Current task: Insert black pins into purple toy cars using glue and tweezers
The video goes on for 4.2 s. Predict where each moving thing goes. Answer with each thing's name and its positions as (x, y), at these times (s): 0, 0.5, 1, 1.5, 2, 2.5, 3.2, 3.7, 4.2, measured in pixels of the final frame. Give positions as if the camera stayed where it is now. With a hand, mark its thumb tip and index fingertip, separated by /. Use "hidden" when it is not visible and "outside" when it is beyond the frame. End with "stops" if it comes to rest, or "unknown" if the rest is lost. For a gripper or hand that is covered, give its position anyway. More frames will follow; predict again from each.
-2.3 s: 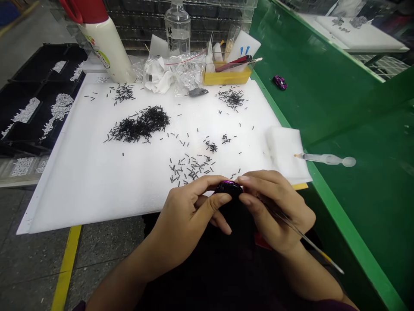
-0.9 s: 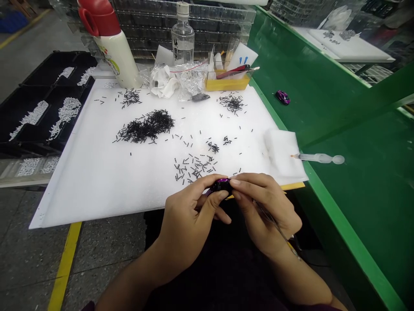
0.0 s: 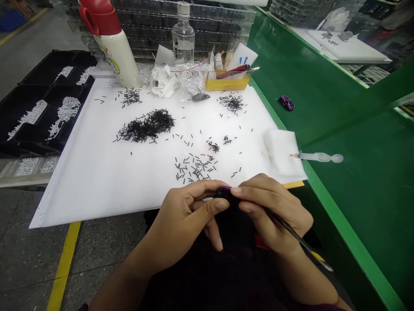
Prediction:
purple toy car: (226, 194) (237, 199) (413, 216) outside outside hidden hidden hidden hidden
purple toy car: (287, 104) (287, 104) (287, 104) (320, 117) hidden (225, 182) (234, 180) (236, 184) (236, 185)
black tweezers with yellow end: (294, 234) (266, 206) outside (395, 206) (329, 183) (260, 151) (254, 152) stops
clear glue syringe with orange tip: (318, 156) (318, 156) (318, 156) (318, 156) (318, 156) (318, 156) (374, 190) (315, 224) (308, 221)
left hand: (231, 195)/(233, 186) (236, 199)/(240, 194) (177, 165)/(178, 167) (175, 165)/(169, 161) (244, 207)/(225, 163) (228, 182)/(232, 173) (240, 184)/(237, 176) (241, 186)/(242, 177) (242, 188)/(242, 178)
right hand: (236, 203)/(233, 189) (236, 217)/(219, 193) (394, 193)/outside unknown

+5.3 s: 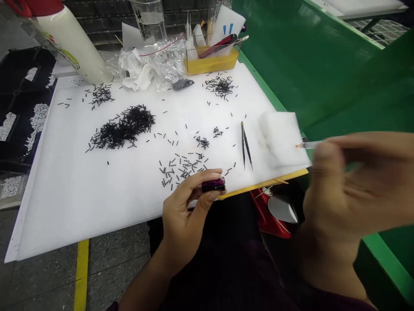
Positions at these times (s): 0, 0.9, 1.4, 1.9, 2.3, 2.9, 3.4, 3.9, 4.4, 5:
purple toy car: (213, 185) (166, 184) (173, 183) (173, 182) (197, 190) (185, 183) (196, 183) (207, 187) stops
black tweezers with yellow end: (245, 144) (247, 174) (247, 172) (251, 178) (260, 202) (237, 240) (245, 238) (252, 247) (252, 244) (259, 244)
left hand: (215, 189)/(220, 174) (162, 181)/(161, 174) (173, 182)/(171, 175) (178, 182)/(172, 172) (210, 199)/(194, 181) (202, 187)/(177, 175) (207, 188)/(198, 171) (215, 191)/(214, 175) (210, 186)/(214, 174) (211, 183)/(214, 175)
right hand: (301, 131)/(292, 139) (220, 172)/(230, 170) (221, 171)/(230, 168) (227, 176)/(229, 175) (243, 208)/(253, 201) (236, 231)/(227, 238) (245, 235)/(236, 240) (243, 226)/(235, 234) (238, 224)/(232, 226) (236, 218)/(244, 227)

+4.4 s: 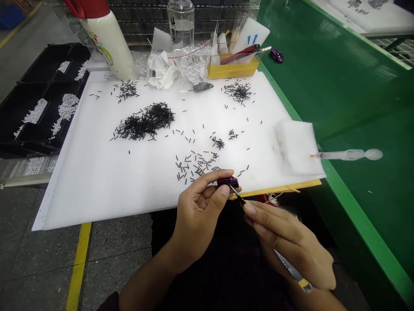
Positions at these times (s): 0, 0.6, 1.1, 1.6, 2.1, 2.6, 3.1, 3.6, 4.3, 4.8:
black tweezers with yellow end: (270, 240) (276, 241) (262, 232) (258, 152) (274, 157) (280, 179) (288, 245) (287, 246) (278, 248) (265, 234)
left hand: (230, 182)/(234, 172) (231, 179)/(234, 173) (231, 178)/(233, 172) (225, 176)/(230, 167) (231, 180)/(222, 164) (238, 188)/(226, 167) (232, 182)/(212, 164) (242, 195)/(235, 174) (231, 184)/(232, 174) (228, 177)/(230, 172)
right hand: (252, 223)/(253, 220) (249, 218)/(265, 222) (245, 214)/(249, 215) (236, 149)/(242, 147) (247, 150)/(258, 155) (265, 171)/(273, 182) (249, 219)/(263, 223) (265, 230)/(264, 231) (258, 222)/(248, 224) (249, 217)/(241, 214)

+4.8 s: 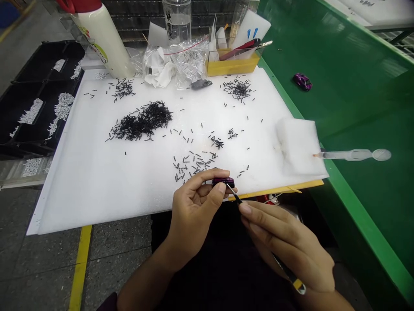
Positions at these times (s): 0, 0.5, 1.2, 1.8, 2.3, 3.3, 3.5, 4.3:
purple toy car: (302, 82) (302, 82) (302, 82) (302, 82) (302, 82) hidden hidden (238, 182)
black tweezers with yellow end: (265, 239) (282, 232) (316, 216) (368, 240) (322, 228) hidden hidden (272, 140)
left hand: (226, 180)/(229, 174) (228, 177)/(231, 174) (239, 171)/(242, 162) (261, 176)/(262, 167) (280, 211)/(282, 199) (221, 200)/(219, 193) (225, 195)/(221, 188) (259, 186)/(234, 173)

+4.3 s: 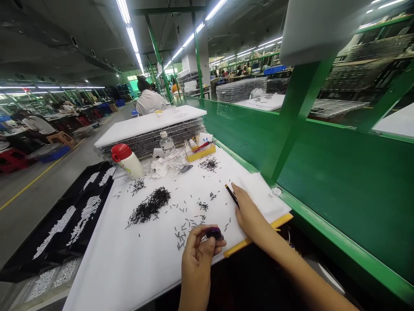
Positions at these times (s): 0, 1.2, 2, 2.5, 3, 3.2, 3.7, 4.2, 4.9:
purple toy car: (213, 233) (226, 239) (229, 240) (228, 240) (217, 242) (186, 248) (181, 251) (185, 254) (212, 242)
black tweezers with yellow end: (233, 196) (231, 201) (231, 201) (231, 201) (231, 201) (231, 199) (213, 199) (207, 203) (234, 284)
clear glue syringe with orange tip: (277, 192) (270, 245) (273, 250) (280, 251) (268, 211) (264, 199) stops
left hand: (213, 230)/(210, 227) (223, 235)/(220, 226) (222, 236)/(220, 227) (223, 237)/(220, 227) (209, 240)/(208, 231) (181, 243)/(179, 238) (173, 247)/(172, 243) (174, 248)/(173, 245) (200, 242)/(199, 233)
right hand: (234, 204)/(228, 185) (254, 235)/(268, 268) (264, 240)/(274, 265) (259, 291)/(255, 280) unknown

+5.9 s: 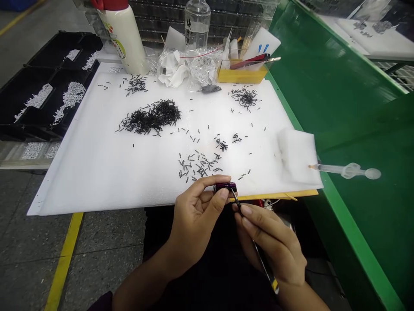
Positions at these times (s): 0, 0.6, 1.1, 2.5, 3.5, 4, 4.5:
black tweezers with yellow end: (255, 243) (253, 240) (275, 164) (289, 231) (278, 245) (261, 240) (296, 256)
right hand: (237, 221)/(243, 219) (237, 217)/(241, 217) (250, 154)/(260, 153) (253, 214)/(266, 217) (250, 217)/(258, 218) (239, 216)/(237, 225) (262, 212)/(247, 201)

